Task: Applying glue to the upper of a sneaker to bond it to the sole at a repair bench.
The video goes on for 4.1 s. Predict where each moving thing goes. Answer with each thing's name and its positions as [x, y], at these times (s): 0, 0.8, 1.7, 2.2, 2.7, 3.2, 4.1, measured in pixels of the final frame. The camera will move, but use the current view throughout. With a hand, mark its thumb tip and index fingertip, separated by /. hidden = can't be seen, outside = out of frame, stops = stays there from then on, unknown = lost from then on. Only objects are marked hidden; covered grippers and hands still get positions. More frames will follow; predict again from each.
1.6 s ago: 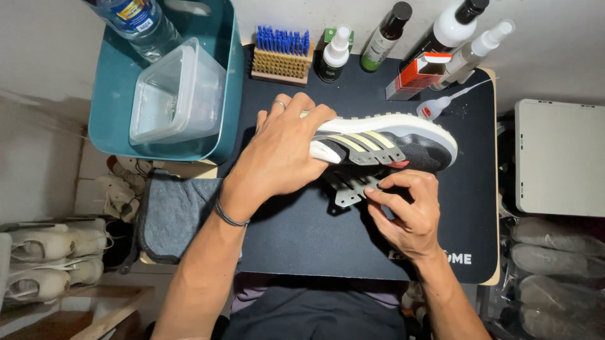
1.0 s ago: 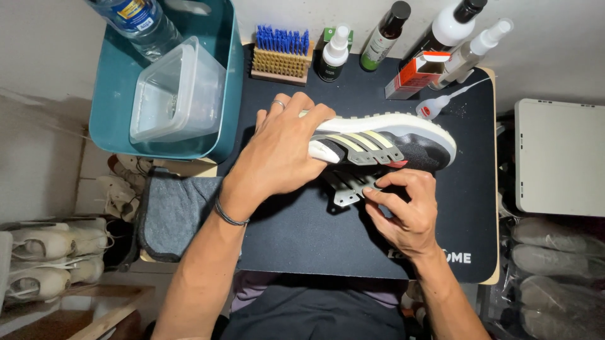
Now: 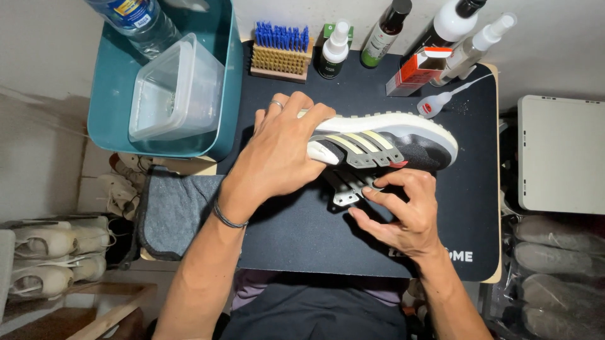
black and grey sneaker with pale stripes: [378, 145] [378, 145] [379, 145] [380, 145] [378, 148] [370, 152] [348, 172]
left hand: [312, 160]/[333, 122] [311, 160]/[332, 122] [312, 159]/[333, 122] [311, 160]/[334, 122] [319, 163]/[334, 122] [333, 178]/[321, 152] [360, 185]/[319, 192]
right hand: [355, 204]/[364, 195] [359, 199]/[364, 194] [361, 198]/[363, 194] [361, 199]/[365, 190] [375, 194]/[379, 182] [417, 181]/[432, 153] [381, 175]/[373, 146]

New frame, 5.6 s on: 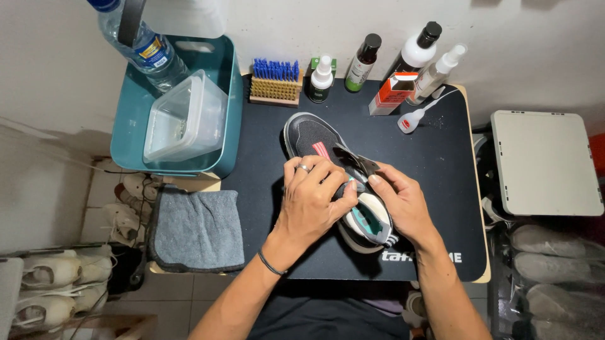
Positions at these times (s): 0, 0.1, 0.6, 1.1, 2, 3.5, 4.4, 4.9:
black and grey sneaker with pale stripes: [340, 179] [341, 179] [340, 184] [383, 188] outside outside [603, 164] [603, 164]
black and grey sneaker with green sole patch: hidden hidden [488, 198] [488, 198] [488, 198] [488, 198] [488, 198] [512, 230]
left hand: [353, 182]/[343, 186] [354, 185]/[343, 184] [304, 167]/[292, 148] [322, 164]/[310, 144] [570, 205]/[571, 172] [534, 200]/[527, 185] [530, 213]/[515, 196] [524, 214]/[508, 198]
right hand: [372, 176]/[361, 167] [371, 176]/[359, 163] [343, 255]/[387, 197] [415, 245]/[437, 189] [585, 224]/outside [586, 192]/outside [496, 212]/[509, 208] [510, 245]/[521, 247]

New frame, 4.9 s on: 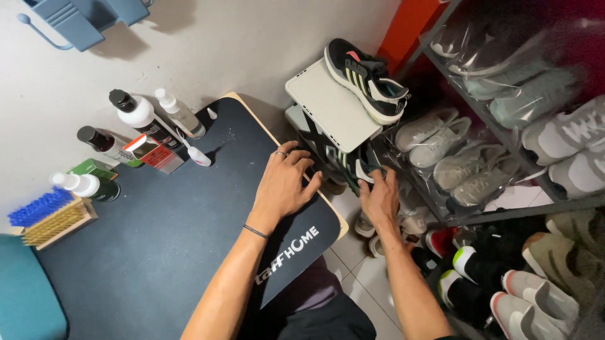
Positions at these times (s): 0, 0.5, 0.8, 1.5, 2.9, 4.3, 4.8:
black and grey sneaker with green sole patch: [356, 168] [365, 171] [374, 184] [272, 195] [118, 247] [148, 244] [158, 246]
left hand: [321, 173]/[311, 165] [319, 174]/[311, 167] [315, 170]/[314, 156] [237, 192]/[254, 195] [16, 273]/[75, 241] [81, 240]/[101, 214] [76, 249]/[99, 236]
right hand: [361, 182]/[370, 177] [371, 193]/[378, 190] [386, 194]/[397, 189] [277, 221]/[294, 220] [170, 205]/[193, 220] [171, 284]/[166, 253] [165, 277]/[183, 245]

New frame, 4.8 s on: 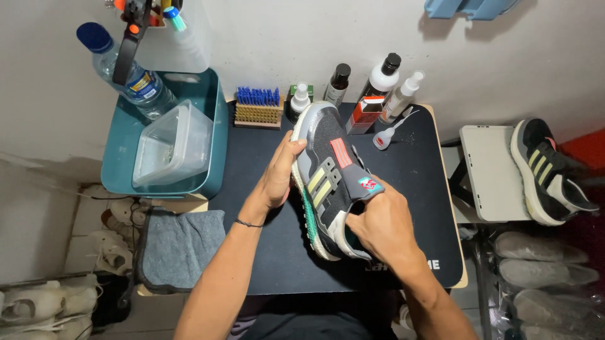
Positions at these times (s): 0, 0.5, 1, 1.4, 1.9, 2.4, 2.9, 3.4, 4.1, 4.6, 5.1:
black and grey sneaker with green sole patch: [333, 179] [322, 186] [317, 192] [314, 195] [316, 195] [335, 198] stops
bunch of grey shoelaces with teal tips: hidden hidden [362, 189] [398, 161] [354, 179] [377, 180] [378, 185] [385, 182] [417, 161] [418, 142] [392, 113]
left hand: [302, 142]/[309, 143] [304, 132]/[311, 138] [292, 140]/[296, 149] [290, 139]/[293, 134] [303, 141]/[289, 132] [344, 135]/[345, 130] [362, 182]/[363, 177] [380, 170]/[379, 167] [406, 172]/[401, 155] [424, 129]/[417, 134] [405, 103]/[391, 103]
right hand: [331, 206]/[354, 193] [327, 211]/[342, 212] [382, 188]/[374, 193] [436, 139]/[426, 144] [371, 167]/[368, 175] [408, 174]/[404, 156] [393, 188]/[390, 172] [388, 200]/[386, 164] [425, 164]/[419, 140] [429, 151]/[413, 138] [395, 152]/[392, 141]

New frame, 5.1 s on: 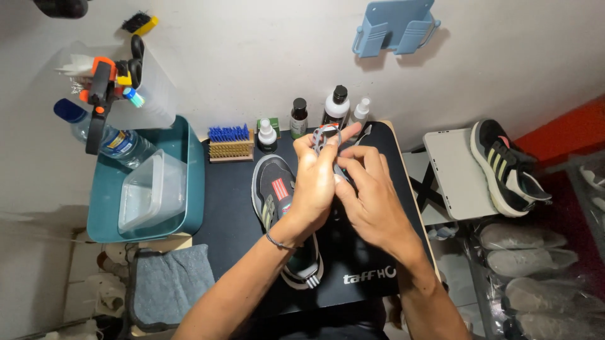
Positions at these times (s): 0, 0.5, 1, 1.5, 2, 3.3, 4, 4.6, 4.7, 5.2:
bunch of grey shoelaces with teal tips: [330, 146] [319, 120] [354, 53] [354, 42] [352, 43] [356, 57] [353, 66] stops
left hand: [336, 139]/[328, 138] [314, 104]/[313, 97] [359, 64]/[352, 32] [353, 52]/outside [333, 40]/[347, 31] [342, 48]/[344, 47] [326, 64]/[330, 52] [255, 177]/[250, 166] [258, 180]/[250, 175] [274, 158]/[276, 160]
right hand: [338, 178]/[337, 168] [331, 131]/[323, 120] [359, 49]/[351, 51] [357, 32]/[358, 22] [356, 29]/[350, 21] [355, 44]/[357, 45] [350, 69]/[368, 51] [294, 174]/[289, 172] [290, 174]/[288, 176] [308, 168]/[305, 165]

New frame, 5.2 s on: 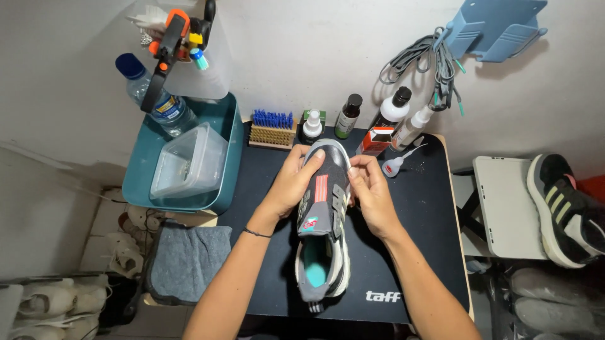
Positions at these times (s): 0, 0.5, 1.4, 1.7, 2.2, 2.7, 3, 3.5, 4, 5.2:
black and grey sneaker with green sole patch: [323, 219] [318, 221] [319, 223] [331, 219] [331, 213] [331, 214] [330, 215] [332, 216] [317, 215] [306, 226]
left hand: [320, 153]/[319, 155] [314, 156]/[319, 159] [320, 158]/[333, 158] [316, 171]/[318, 166] [322, 194]/[325, 189] [320, 193]/[320, 195] [321, 195]/[322, 196] [328, 199]/[324, 197] [317, 224]/[302, 167] [312, 214]/[317, 201]
right hand: [353, 170]/[349, 165] [347, 176]/[345, 169] [339, 183]/[325, 163] [351, 179]/[338, 158] [351, 177]/[343, 155] [356, 177]/[348, 155] [353, 178]/[344, 156] [350, 178]/[333, 166] [352, 183]/[329, 173] [352, 201]/[357, 168]

